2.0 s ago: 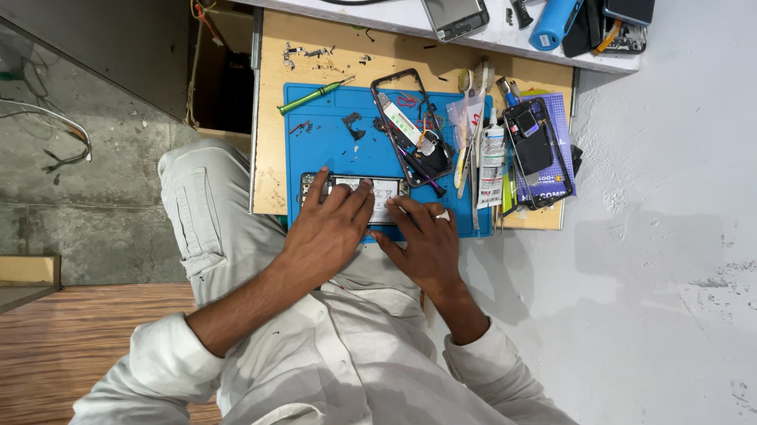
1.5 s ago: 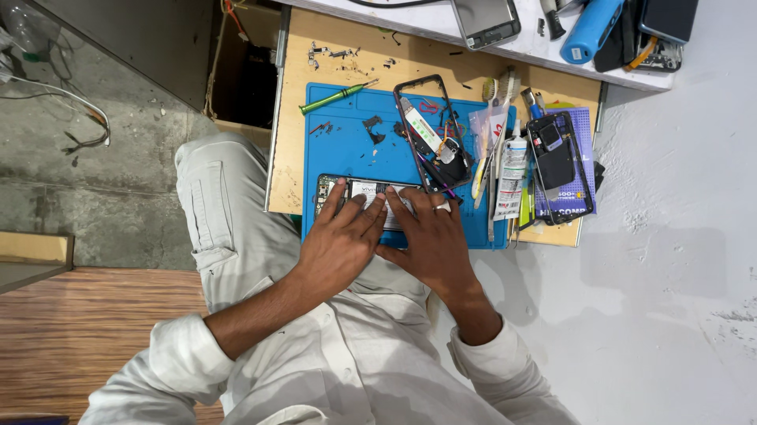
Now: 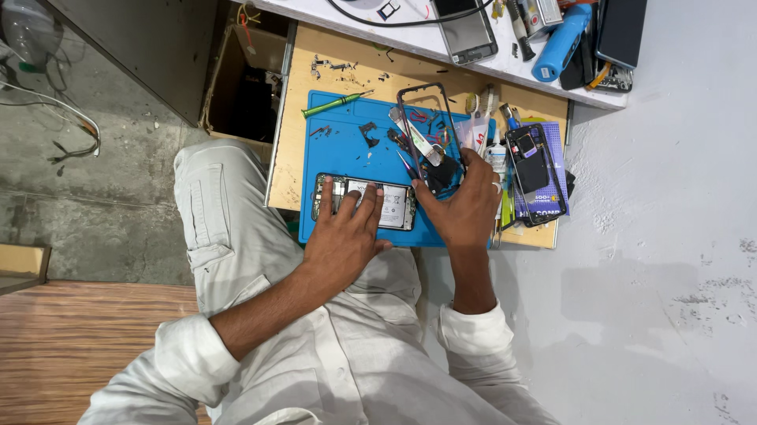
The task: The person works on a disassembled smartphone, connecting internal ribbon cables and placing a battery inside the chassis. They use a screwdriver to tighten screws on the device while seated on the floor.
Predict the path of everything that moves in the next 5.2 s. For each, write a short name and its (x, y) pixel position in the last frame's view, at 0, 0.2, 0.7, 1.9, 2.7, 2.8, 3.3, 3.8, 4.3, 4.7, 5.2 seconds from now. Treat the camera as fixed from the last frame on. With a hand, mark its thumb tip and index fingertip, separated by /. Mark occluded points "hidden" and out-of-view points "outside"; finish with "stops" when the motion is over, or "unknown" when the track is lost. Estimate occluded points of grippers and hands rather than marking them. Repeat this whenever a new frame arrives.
hollow phone housing frame: (431, 138) (434, 144) (432, 160) (401, 207) (359, 207) (358, 205) (355, 202) (352, 204) stops
left hand: (388, 247)/(376, 192) (389, 253)/(377, 192) (391, 263)/(373, 197) (372, 202)/(398, 177) (324, 244)/(334, 163) (324, 242)/(329, 165) (323, 237)/(326, 165) (321, 240)/(324, 166) stops
right hand: (418, 183)/(465, 151) (421, 194)/(474, 158) (416, 214)/(474, 175) (441, 236)/(440, 167) (377, 235)/(383, 166) (374, 238)/(381, 167) (357, 253)/(364, 200) (344, 252)/(344, 206) (342, 254)/(345, 207) (343, 254)/(344, 210) (353, 252)/(342, 213)

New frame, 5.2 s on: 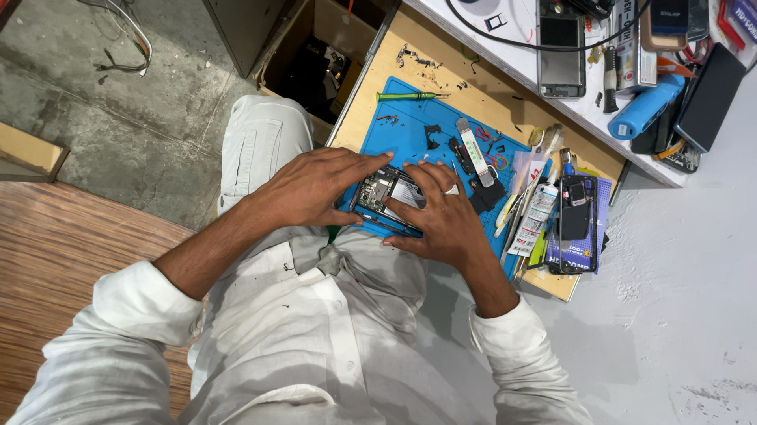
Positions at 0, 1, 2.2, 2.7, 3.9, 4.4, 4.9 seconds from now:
hollow phone housing frame: (401, 201) (399, 202) (407, 206) (409, 203) (412, 198) (417, 195) (427, 196)
open smartphone with battery: (401, 197) (401, 198) (405, 204) (406, 202) (407, 199) (413, 198) (428, 197)
left hand: (356, 229)/(389, 154) (355, 227)/(384, 149) (360, 225)/(390, 144) (358, 218)/(390, 140) (362, 216)/(397, 141) (363, 209)/(390, 131) (361, 209)/(365, 125)
right hand: (385, 246)/(387, 205) (383, 256)/(390, 204) (426, 251)/(461, 193) (427, 249)/(466, 193) (436, 249)/(470, 188) (446, 238)/(487, 187) (529, 234)/(535, 226)

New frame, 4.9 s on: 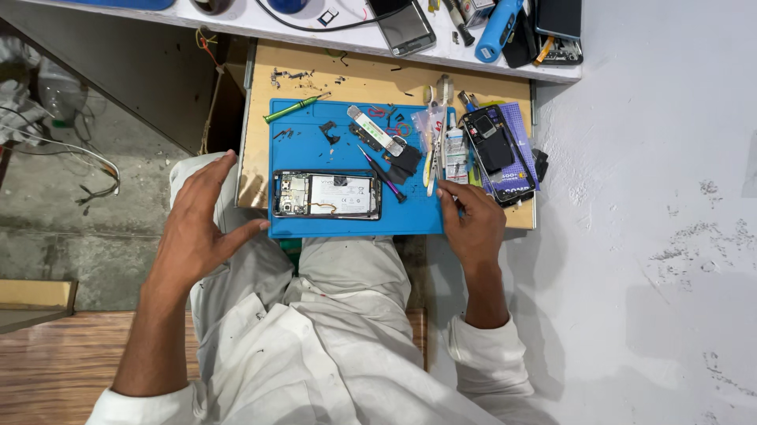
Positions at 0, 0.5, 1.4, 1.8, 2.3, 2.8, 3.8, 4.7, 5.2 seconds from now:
black motherboard cover: (403, 162) (403, 162) (414, 165) (418, 166) (435, 158) (396, 189) (351, 224) (449, 191) (407, 154)
left hand: (266, 227)/(229, 153) (244, 231)/(204, 170) (243, 220)/(214, 171) (242, 221)/(218, 178) (251, 220)/(231, 175) (308, 218)/(299, 172) (336, 250)/(327, 224) (290, 235)/(280, 153) (292, 241)/(281, 159)
right hand: (440, 192)/(442, 182) (446, 185)/(456, 188) (412, 170)/(421, 146) (416, 171)/(425, 140) (447, 155)/(449, 147) (405, 168)/(414, 137) (335, 249)/(349, 205) (433, 208)/(459, 175) (387, 178)/(411, 133)

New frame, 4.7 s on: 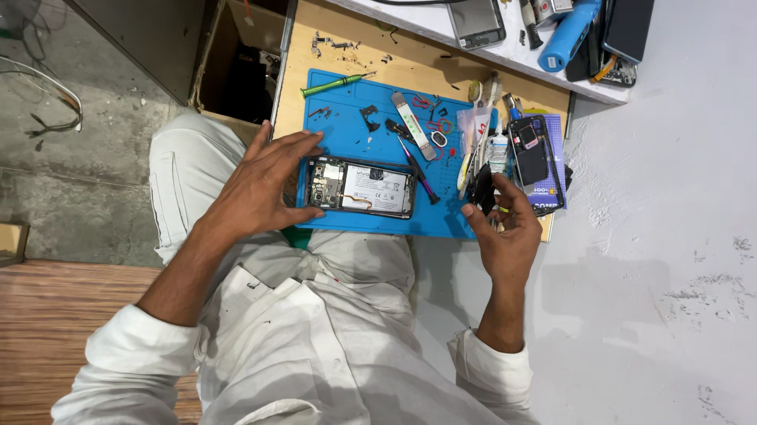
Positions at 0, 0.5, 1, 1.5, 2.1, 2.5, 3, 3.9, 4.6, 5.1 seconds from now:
black motherboard cover: (479, 190) (444, 148) (332, 189) (323, 185) (318, 186) (314, 189) (319, 187) (321, 187) stops
left hand: (316, 220)/(318, 132) (316, 225)/(317, 140) (310, 229)/(311, 136) (310, 224)/(303, 129) (314, 227)/(303, 133) (310, 226)/(303, 133) (306, 223)/(306, 138) (304, 202)/(314, 183) (301, 213)/(314, 184) (302, 214)/(315, 181)
right hand: (465, 207)/(495, 176) (425, 172)/(458, 129) (334, 223)/(343, 181) (329, 207)/(336, 178) (314, 220)/(321, 196) (318, 225)/(321, 198) (347, 202)/(356, 176) (333, 196)/(330, 173) (335, 209)/(333, 175) (347, 208)/(345, 185)

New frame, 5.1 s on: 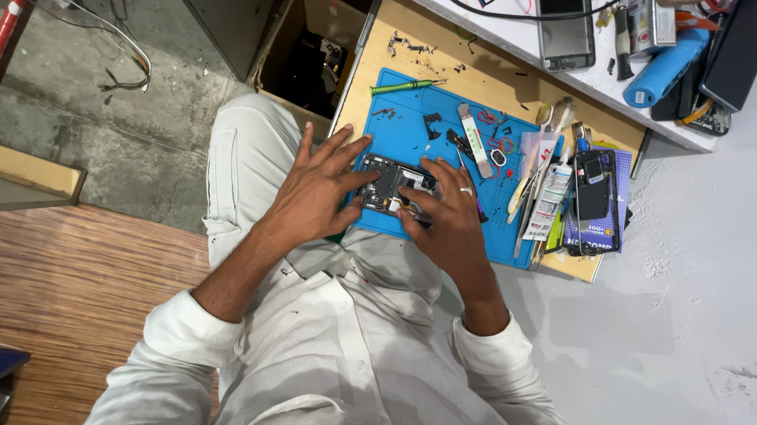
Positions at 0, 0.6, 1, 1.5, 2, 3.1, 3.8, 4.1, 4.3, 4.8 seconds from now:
left hand: (354, 211)/(373, 181) (360, 200)/(372, 176) (364, 199)/(373, 170) (369, 197)/(374, 179) (360, 216)/(374, 180) (367, 210)/(373, 179) (366, 212)/(373, 182) (368, 211)/(372, 181) stops
right hand: (400, 213)/(403, 190) (392, 223)/(396, 215) (396, 209)/(406, 188) (385, 201)/(395, 175) (382, 205)/(395, 178) (395, 199)/(398, 176) (389, 202)/(394, 179) (389, 200)/(393, 179) (389, 202)/(393, 178) (383, 210)/(394, 178)

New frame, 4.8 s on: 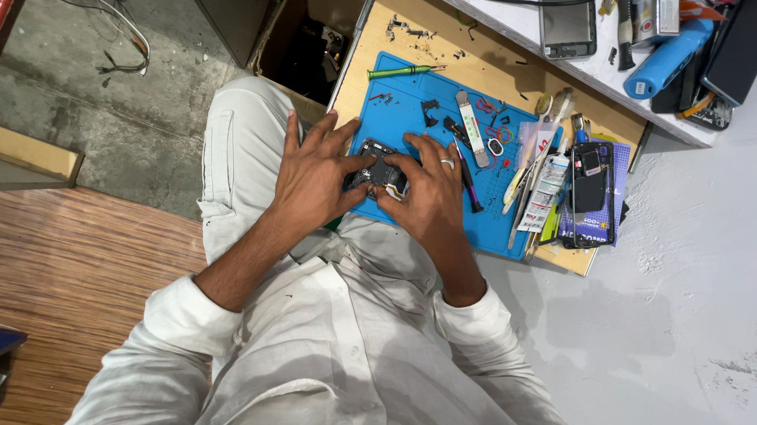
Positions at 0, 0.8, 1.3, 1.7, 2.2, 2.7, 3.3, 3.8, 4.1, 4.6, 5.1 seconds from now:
left hand: (366, 193)/(369, 162) (350, 184)/(322, 116) (351, 184)/(321, 111) (354, 187)/(331, 113) (352, 185)/(326, 118) (360, 169)/(337, 109) (360, 168)/(356, 134) (362, 178)/(368, 161) (368, 183)/(367, 162) (373, 180)/(370, 161) (373, 181)/(368, 159)
right hand: (377, 194)/(389, 161) (379, 193)/(390, 161) (377, 194)/(389, 162) (380, 196)/(375, 156) (376, 195)/(368, 165) (377, 196)/(369, 164) (376, 196)/(368, 164) (380, 197)/(378, 166) (381, 198)/(387, 164) (387, 203)/(404, 157) (405, 217)/(426, 159)

